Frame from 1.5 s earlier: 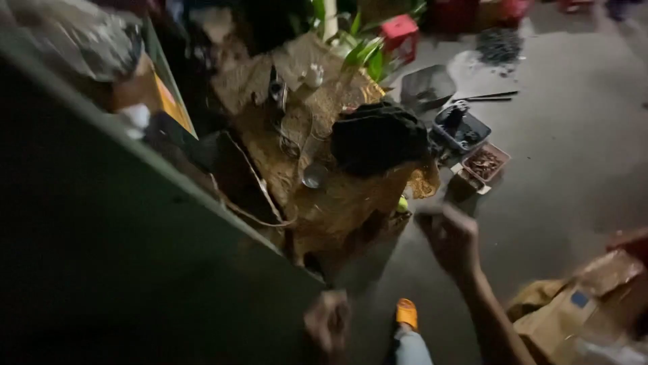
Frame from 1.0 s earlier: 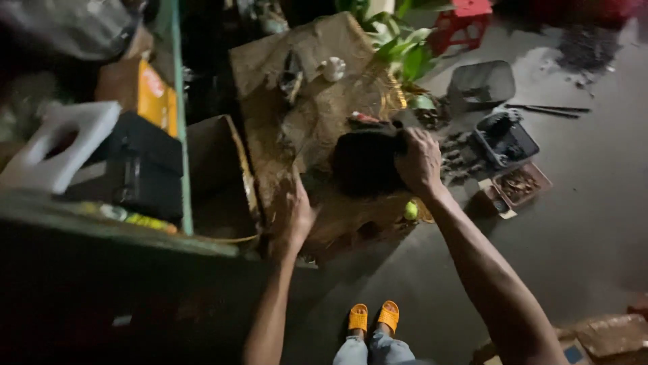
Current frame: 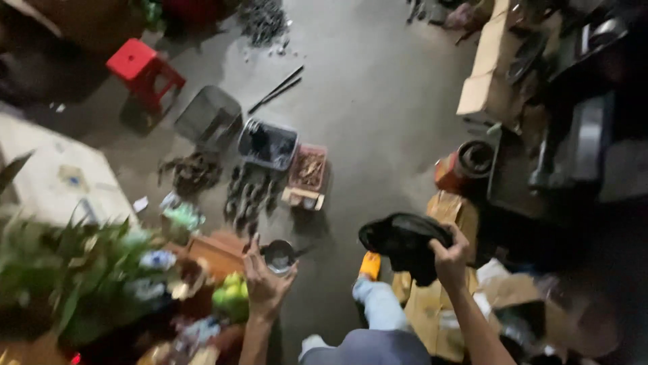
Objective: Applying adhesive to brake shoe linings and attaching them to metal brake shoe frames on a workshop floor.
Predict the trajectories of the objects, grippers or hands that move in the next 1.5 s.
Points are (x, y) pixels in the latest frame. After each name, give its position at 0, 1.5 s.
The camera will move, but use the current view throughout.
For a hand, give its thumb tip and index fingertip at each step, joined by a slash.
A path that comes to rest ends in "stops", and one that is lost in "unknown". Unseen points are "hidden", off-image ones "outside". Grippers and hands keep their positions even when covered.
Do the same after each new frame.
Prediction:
dark cloth: (407, 241) (373, 114)
small metal cup of adhesive: (278, 257) (310, 136)
thin metal stirring spatula: (303, 250) (325, 139)
left hand: (294, 264)/(253, 236) (321, 147)/(302, 139)
right hand: (435, 239)/(437, 228) (379, 108)/(374, 108)

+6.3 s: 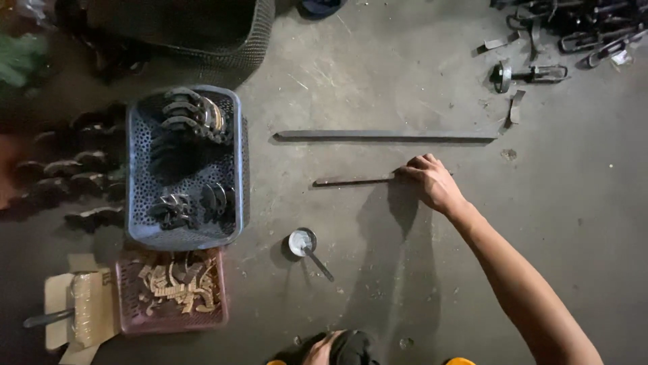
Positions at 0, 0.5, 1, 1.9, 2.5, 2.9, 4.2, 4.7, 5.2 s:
dark cloth: hidden hidden (349, 363) outside outside (402, 297) outside (221, 330) (267, 352)
short metal bar: (380, 180) (383, 214) stops
long metal bar: (387, 136) (382, 146) (373, 186) stops
pink plastic basket: (172, 290) (172, 290) (172, 290) (187, 306) outside outside outside outside (176, 354)
pile of tan brake linings: (180, 285) (180, 285) (180, 285) (183, 313) outside outside stops
small cardboard box with tins: (81, 308) (81, 308) (81, 308) (81, 308) (81, 308) (81, 308) (138, 309) outside (143, 337)
right hand: (416, 181)/(402, 168) (425, 144)/(413, 136) (418, 184)/(411, 167) outside/(408, 330) (409, 364)/(416, 343) (464, 295)/(459, 270) (286, 361)/(298, 326) (276, 334)/(283, 302) (314, 340)/(321, 306)

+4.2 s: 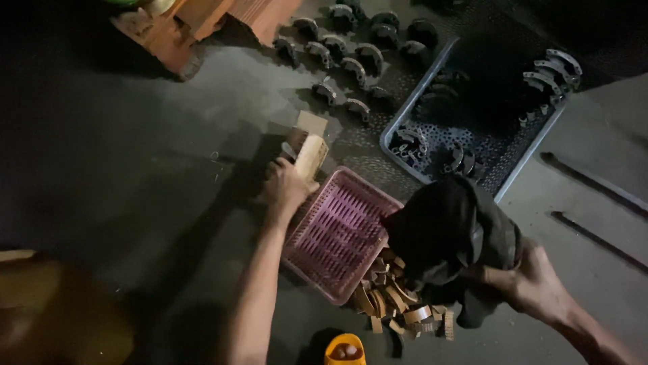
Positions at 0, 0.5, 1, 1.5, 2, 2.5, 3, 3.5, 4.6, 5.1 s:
dark cloth: (454, 243) (502, 207) (465, 253) (305, 172) (302, 165) (333, 155) stops
pink plastic basket: (339, 235) (339, 235) (316, 209) (326, 180) stops
pile of tan brake linings: (400, 299) (400, 299) (400, 299) (400, 299) (400, 299) (400, 299) (506, 319) outside (541, 346) (541, 346)
small cardboard box with tins: (305, 154) (317, 200) (295, 177) (276, 157) stops
left hand: (313, 182)/(278, 156) (320, 222)/(296, 198) (302, 202)/(274, 175) (274, 209)/(263, 192) (301, 220)/(293, 203) (322, 250)/(313, 229) (393, 315)/(384, 264) (460, 362)/(468, 316) (411, 263)/(407, 242) (428, 201)/(427, 171)
right hand: (475, 270)/(484, 255) (522, 242)/(525, 226) (494, 273)/(501, 255) (304, 212)/(338, 181) (310, 182)/(315, 166) (337, 200)/(337, 183) (404, 280)/(420, 245) outside/(507, 342) outside (580, 277)/(579, 257)

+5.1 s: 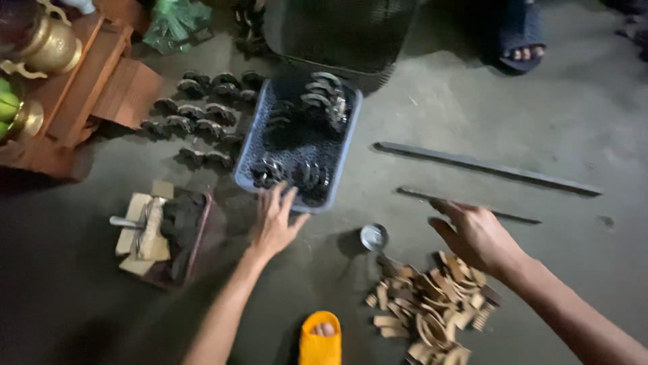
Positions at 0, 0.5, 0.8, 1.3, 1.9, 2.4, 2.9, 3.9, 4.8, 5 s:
small metal cup of adhesive: (374, 237) (374, 237) (374, 237) (374, 237) (374, 237) (374, 237) (374, 237) (374, 237) (440, 202) (442, 201)
thin metal stirring spatula: (383, 260) (383, 260) (383, 260) (383, 260) (383, 260) (383, 260) (383, 260) (383, 260) (460, 207) (466, 205)
short metal bar: (469, 207) (469, 207) (469, 207) (469, 207) (453, 188) (450, 189) (457, 183) (487, 174) stops
long metal bar: (487, 169) (487, 169) (487, 169) (487, 169) (487, 169) (485, 141) (492, 145) stops
pile of tan brake linings: (433, 306) (433, 306) (433, 306) (433, 306) (433, 306) (433, 306) (433, 306) (427, 278) (478, 283) (478, 283)
blue basket of brake shoes: (299, 140) (299, 148) (303, 146) (316, 142) (292, 117) stops
left hand: (306, 215)/(291, 191) (317, 228)/(305, 218) (316, 228)/(307, 217) (323, 225)/(314, 209) (396, 171)/(400, 163) (394, 126)/(399, 117) (405, 173)/(406, 157) (367, 285)/(372, 262) (431, 217)/(433, 191) (417, 188)/(447, 191)
right hand: (432, 222)/(431, 202) (344, 191)/(353, 174) (343, 191)/(351, 181) (381, 190)/(382, 183) (508, 206)/(509, 195) (563, 173)/(554, 165) (509, 199)/(508, 181) (429, 266)/(439, 237) (482, 221)/(471, 203) (498, 235)/(491, 210)

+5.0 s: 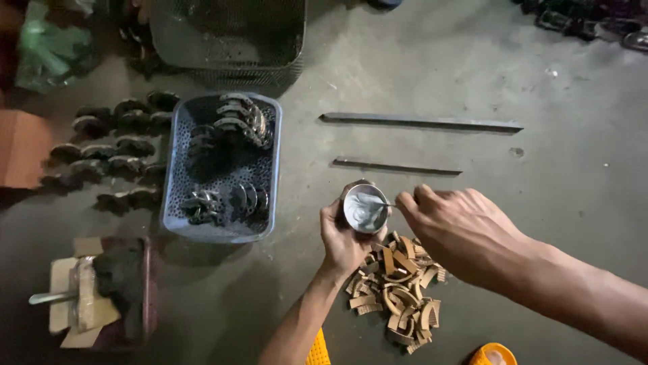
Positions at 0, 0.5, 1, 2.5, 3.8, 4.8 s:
small metal cup of adhesive: (364, 208) (391, 230) (384, 229) (360, 232) (365, 227) (366, 231)
thin metal stirring spatula: (387, 205) (432, 213) (402, 222) (381, 247) (378, 237) (380, 228)
left hand: (342, 201)/(375, 190) (361, 198)/(396, 209) (355, 207)/(386, 201) (345, 221)/(365, 203) (345, 210)/(364, 202) (344, 211)/(367, 206)
right hand: (426, 224)/(414, 200) (429, 234)/(417, 206) (414, 234)/(408, 230) (397, 247)/(395, 242) (389, 248)/(394, 234) (397, 239)/(403, 224)

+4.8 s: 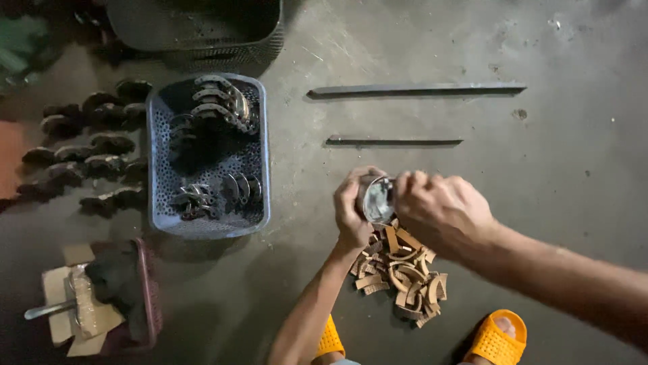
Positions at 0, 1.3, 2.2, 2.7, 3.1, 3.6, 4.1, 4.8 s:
small metal cup of adhesive: (378, 200) (366, 207) stops
thin metal stirring spatula: (392, 195) (378, 206) (382, 204) (381, 202) (376, 218) (384, 215) (382, 214) (378, 207)
left hand: (353, 181)/(377, 173) (343, 190)/(365, 182) (347, 192)/(358, 180) (342, 187)/(362, 182) (342, 183)/(366, 181) (347, 186)/(365, 181) (342, 184)/(365, 181) (352, 192)/(359, 181)
right hand: (411, 204)/(416, 189) (403, 225)/(407, 225) (400, 224)/(404, 224) (403, 219)/(413, 220) (403, 225)/(407, 217) (399, 220)/(405, 215) (400, 227)/(405, 226) (399, 223)/(404, 225)

